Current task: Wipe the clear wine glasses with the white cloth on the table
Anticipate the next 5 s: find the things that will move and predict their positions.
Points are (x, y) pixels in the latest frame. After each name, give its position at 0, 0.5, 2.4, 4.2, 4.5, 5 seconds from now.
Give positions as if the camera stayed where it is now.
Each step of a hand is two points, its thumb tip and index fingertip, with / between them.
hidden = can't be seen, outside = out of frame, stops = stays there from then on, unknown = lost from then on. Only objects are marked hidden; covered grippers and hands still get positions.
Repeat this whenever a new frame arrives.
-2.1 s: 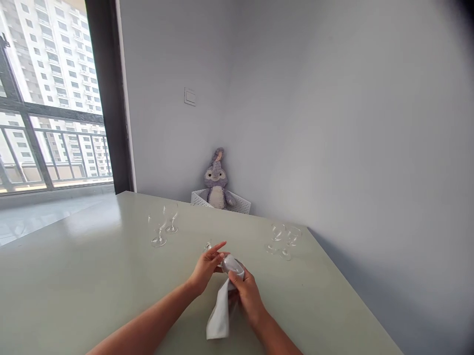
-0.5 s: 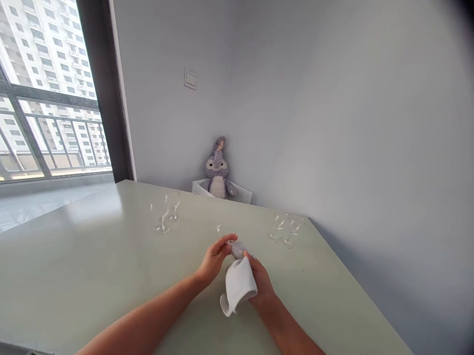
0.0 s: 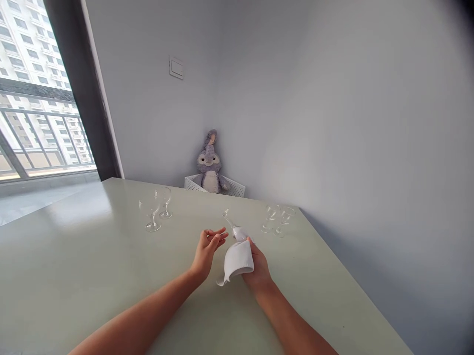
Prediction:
white cloth: (237, 258) (222, 264) (227, 239) (239, 250) (241, 240) (227, 259)
clear wine glass: (236, 229) (219, 240) (225, 247) (232, 247) (221, 236) (209, 230)
left hand: (218, 234)/(217, 229) (218, 230)/(224, 236) unknown
right hand: (246, 236)/(240, 241) (228, 258)/(220, 242) (226, 258)/(223, 236) (248, 234)/(244, 237) (248, 234)/(243, 236) (229, 250)/(228, 254)

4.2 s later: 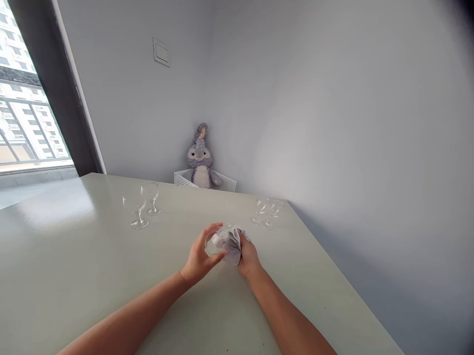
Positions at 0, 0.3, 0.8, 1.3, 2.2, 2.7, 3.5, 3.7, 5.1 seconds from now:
white cloth: (230, 244) (231, 234) (217, 254) (209, 267) (209, 267) (209, 267) (209, 267) (204, 268) (219, 249)
clear wine glass: (220, 242) (209, 230) (196, 225) (219, 252) (275, 217) (270, 221) stops
clear wine glass: (136, 212) (136, 212) (136, 212) (136, 212) (136, 212) (136, 212) (137, 210) (164, 211) (205, 230)
left hand: (224, 250)/(219, 226) (210, 229)/(206, 219) (210, 232)/(195, 214) (229, 262)/(220, 230) (222, 245)/(222, 233) (176, 215)/(175, 215) (153, 210)/(134, 208) (176, 212)/(165, 207) (211, 240)/(214, 221)
right hand: (239, 228)/(235, 231) (238, 228)/(233, 231) (219, 245)/(219, 249) (226, 243)/(222, 237) (271, 226)/(268, 227) (274, 233)/(273, 234) (225, 243)/(217, 238) (223, 245)/(218, 259) (216, 250)/(212, 242)

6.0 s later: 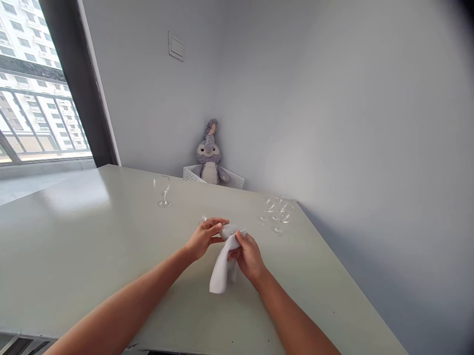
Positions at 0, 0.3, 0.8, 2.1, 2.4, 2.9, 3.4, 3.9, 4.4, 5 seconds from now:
white cloth: (224, 259) (222, 256) (222, 253) (234, 234) (235, 241) (252, 227) (247, 225) (235, 226) (226, 232) (219, 253)
clear wine glass: (222, 229) (223, 226) (222, 225) (227, 231) (222, 234) (238, 237) (240, 235) (238, 229) (242, 223) (221, 226)
left hand: (221, 224)/(226, 224) (220, 223)/(227, 216) (224, 225)/(229, 219) (228, 230)/(234, 232) (231, 238)/(234, 235) (224, 229)/(231, 228) (231, 236)/(231, 239) (227, 229)/(227, 236) (230, 233)/(234, 240) (229, 235)/(230, 229)
right hand: (236, 232)/(230, 238) (237, 231)/(231, 238) (241, 228)/(235, 237) (237, 233)/(230, 226) (242, 227)/(235, 227) (261, 225)/(257, 220) (263, 223)/(257, 216) (252, 226)/(238, 224) (231, 233)/(226, 232) (223, 241)/(218, 243)

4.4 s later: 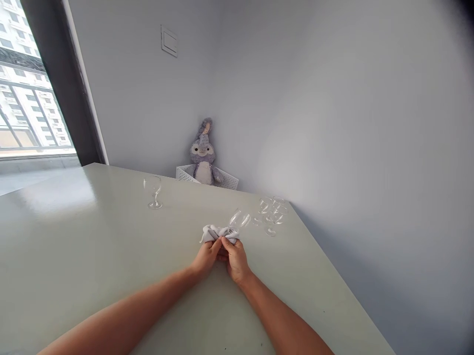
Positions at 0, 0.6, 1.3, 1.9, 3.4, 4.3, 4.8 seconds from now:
white cloth: (220, 235) (212, 257) (192, 270) (192, 270) (192, 270) (200, 262) (194, 265)
clear wine glass: (236, 226) (215, 228) (197, 216) (261, 217) stops
clear wine glass: (153, 192) (153, 192) (153, 192) (153, 192) hidden (185, 214) (175, 211)
left hand: (224, 236)/(227, 242) (222, 238)/(224, 232) (204, 218)/(199, 209) (212, 230)/(211, 217) unknown
right hand: (224, 235)/(219, 234) (217, 244)/(211, 246) (215, 256)/(208, 253) (249, 227)/(246, 231) (248, 237)/(248, 237) (210, 247)/(203, 245) (195, 298)/(188, 280)

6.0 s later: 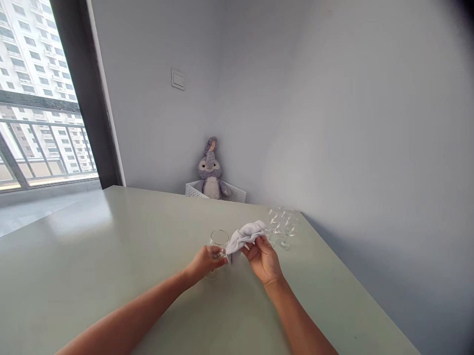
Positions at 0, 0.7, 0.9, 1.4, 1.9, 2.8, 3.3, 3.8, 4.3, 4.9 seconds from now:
white cloth: (244, 238) (227, 256) (226, 257) (225, 264) (243, 241) (247, 268) (234, 256) (228, 252) (234, 272) (241, 278)
clear wine glass: (217, 248) (205, 236) (210, 244) (209, 242) (210, 241) (221, 258) (201, 236) (196, 233) (200, 234) (211, 247)
left hand: (230, 257)/(227, 254) (214, 244)/(212, 245) (216, 252)/(215, 251) (218, 252)/(215, 254) (223, 250)/(224, 247) (233, 281)/(225, 283) (213, 248)/(211, 250) (207, 239)/(206, 243) (212, 242)/(212, 245) (221, 258)/(219, 261)
right hand: (257, 235)/(257, 231) (253, 249)/(247, 230) (247, 250)/(241, 240) (240, 250)/(247, 257) (257, 235)/(256, 238) (262, 241)/(263, 250) (253, 239)/(254, 240) (233, 251)/(230, 253) (245, 246)/(245, 240) (249, 242)/(248, 239)

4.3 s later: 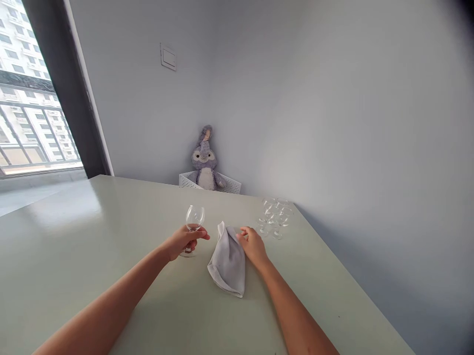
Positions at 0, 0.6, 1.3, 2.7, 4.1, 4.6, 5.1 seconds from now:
white cloth: (228, 261) (234, 266) (228, 239) (214, 259) (219, 259) (224, 254) (225, 253)
clear wine glass: (193, 225) (205, 238) (205, 231) (209, 245) (213, 244) (219, 238) (220, 236)
left hand: (206, 233)/(205, 236) (215, 248)/(213, 252) (200, 235)/(203, 225) (199, 245)/(210, 238) (214, 252)/(209, 246) (216, 245)/(217, 233) (215, 243)/(217, 234)
right hand: (239, 236)/(239, 230) (243, 233)/(242, 229) (243, 229)/(237, 227) (209, 264)/(205, 255) (221, 249)/(220, 256) (226, 241)/(223, 244) (227, 244)/(223, 244)

